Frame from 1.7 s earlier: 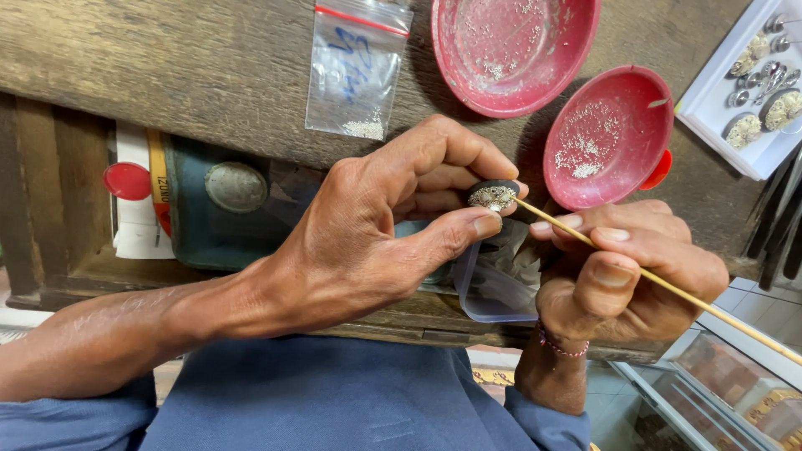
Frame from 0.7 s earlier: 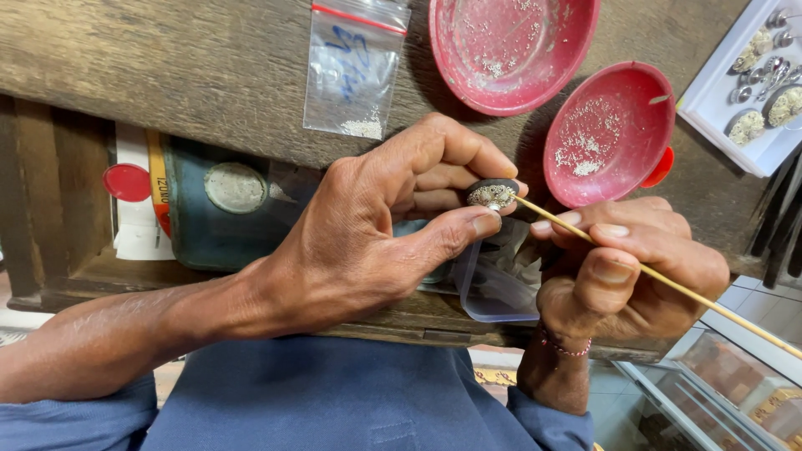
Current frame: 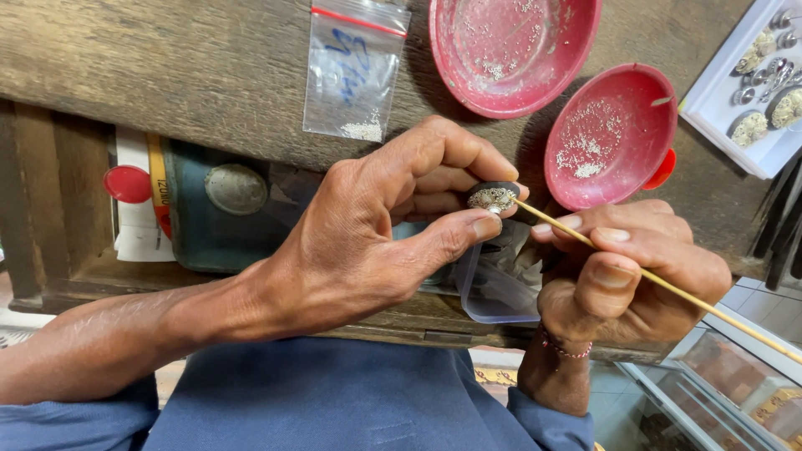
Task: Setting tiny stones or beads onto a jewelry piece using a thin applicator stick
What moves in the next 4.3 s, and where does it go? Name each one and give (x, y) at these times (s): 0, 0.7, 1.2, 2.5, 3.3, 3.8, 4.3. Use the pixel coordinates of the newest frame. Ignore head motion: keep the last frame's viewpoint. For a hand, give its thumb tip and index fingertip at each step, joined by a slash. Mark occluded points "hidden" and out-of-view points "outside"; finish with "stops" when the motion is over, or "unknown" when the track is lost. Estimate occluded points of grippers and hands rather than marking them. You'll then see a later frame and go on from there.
thin wooden applicator stick: (658, 281) (657, 281) (654, 280) (654, 281) (666, 286) outside outside
right hand: (623, 257)/(622, 241) (624, 262)/(619, 243) (620, 259)/(616, 241) (622, 262)/(621, 244) (640, 272)/(639, 253) outside/(791, 226) (777, 201)/(754, 204)

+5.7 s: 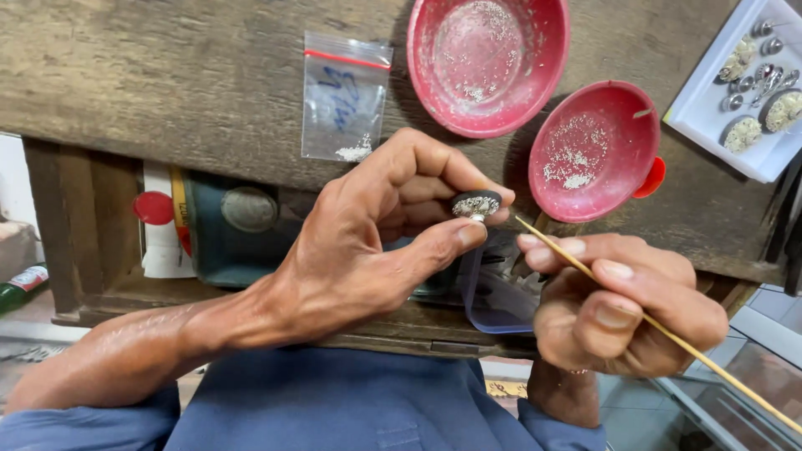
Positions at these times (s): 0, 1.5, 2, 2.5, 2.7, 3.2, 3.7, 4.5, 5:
thin wooden applicator stick: (657, 326) (628, 314) (633, 312) (631, 310) (630, 309) (627, 305) (627, 303) (622, 300) (620, 300)
right hand: (624, 301)/(630, 277) (581, 279)/(572, 251) (588, 279)/(573, 247) (578, 277)/(569, 244) (581, 274)/(568, 244) (585, 281)/(580, 250) (583, 275)/(575, 244) stops

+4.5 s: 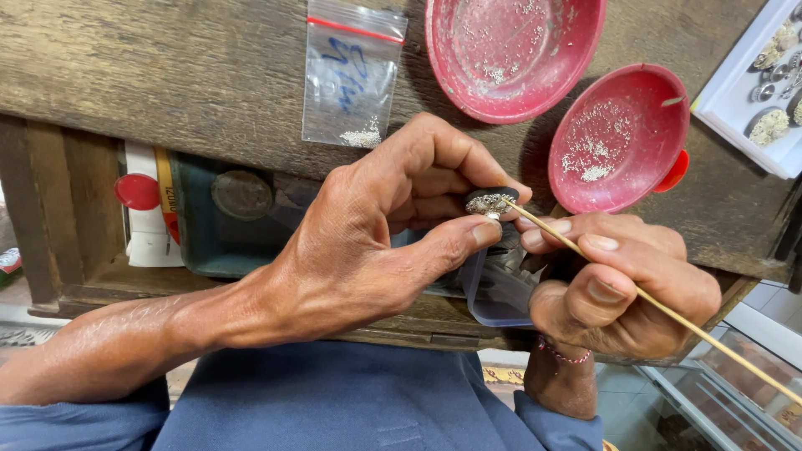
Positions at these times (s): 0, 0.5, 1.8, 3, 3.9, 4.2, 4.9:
thin wooden applicator stick: (654, 302) (653, 302) (763, 290) (716, 242) (714, 239) (715, 238) (684, 299)
right hand: (609, 274)/(598, 240) (611, 277)/(602, 243) (753, 264)/(731, 248) (691, 206)/(678, 207) (689, 204)/(683, 207) (692, 203)/(688, 204) (657, 284)/(643, 256)

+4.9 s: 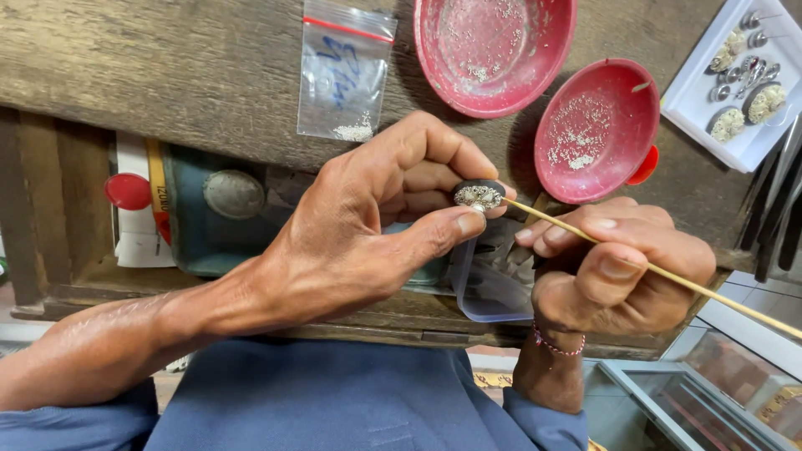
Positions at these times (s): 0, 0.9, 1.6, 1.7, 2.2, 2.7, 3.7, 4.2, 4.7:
thin wooden applicator stick: (653, 268) (648, 260) (646, 260) (646, 260) (643, 259) (640, 258) (706, 259) (704, 232) (697, 224)
right hand: (628, 254)/(616, 233) (623, 245)/(605, 222) (618, 245)/(604, 219) (619, 247)/(597, 221) (616, 243)/(603, 222) (616, 240)/(602, 219) (688, 228)/(668, 218) (681, 195)/(666, 202) (677, 188)/(658, 197)

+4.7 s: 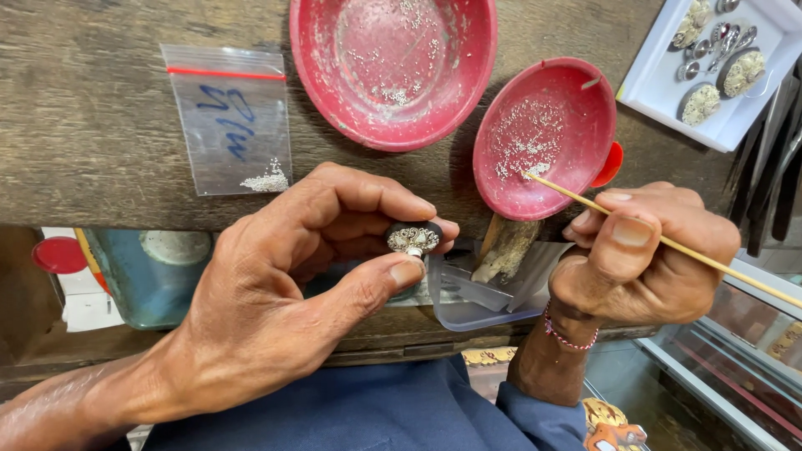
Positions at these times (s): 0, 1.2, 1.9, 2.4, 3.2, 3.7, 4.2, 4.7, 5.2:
ornate silver jewelry piece on dark oval base: (412, 238) (417, 238) (407, 248) (401, 256) (401, 255) (400, 253) (402, 253) (406, 253) (417, 240)
thin wooden applicator stick: (665, 242) (662, 228) (616, 318) (594, 325) (590, 316) (584, 317) (582, 314) (612, 328) (687, 240)
left hand: (412, 267)/(425, 216) (416, 263)/(428, 219) (411, 270)/(424, 225) (404, 283)/(419, 233) (402, 281)/(419, 236) (403, 278)/(419, 230) (404, 278)/(418, 230) (409, 278)/(421, 230) (414, 264)/(429, 221)
right hand: (639, 207)/(623, 208) (639, 202)/(631, 197) (618, 315)/(597, 274) (568, 312)/(554, 275) (556, 297)/(544, 264) (554, 306)/(547, 266) (554, 304)/(547, 266) (584, 314)/(567, 272) (654, 208)/(638, 201)

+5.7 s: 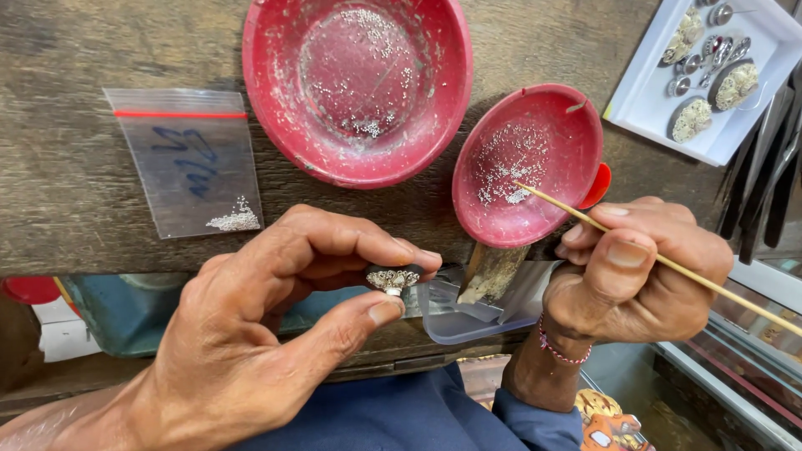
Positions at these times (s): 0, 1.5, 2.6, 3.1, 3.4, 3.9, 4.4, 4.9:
ornate silver jewelry piece on dark oval base: (393, 278) (394, 281) (378, 305) stops
thin wooden applicator stick: (659, 258) (667, 301) (571, 349) (569, 345) (563, 340) (560, 340) stops
left hand: (389, 302)/(403, 254) (391, 309)/(405, 260) (381, 331)/(396, 285) (378, 332)/(394, 282) (379, 328)/(395, 279) (382, 328)/(392, 283) stops
right hand: (631, 232)/(620, 216) (663, 288)/(641, 267) (548, 340)/(534, 300) (548, 335)/(533, 298) (545, 331)/(530, 295) (546, 342)/(535, 296) (549, 342)/(534, 296) (543, 336)/(529, 295)

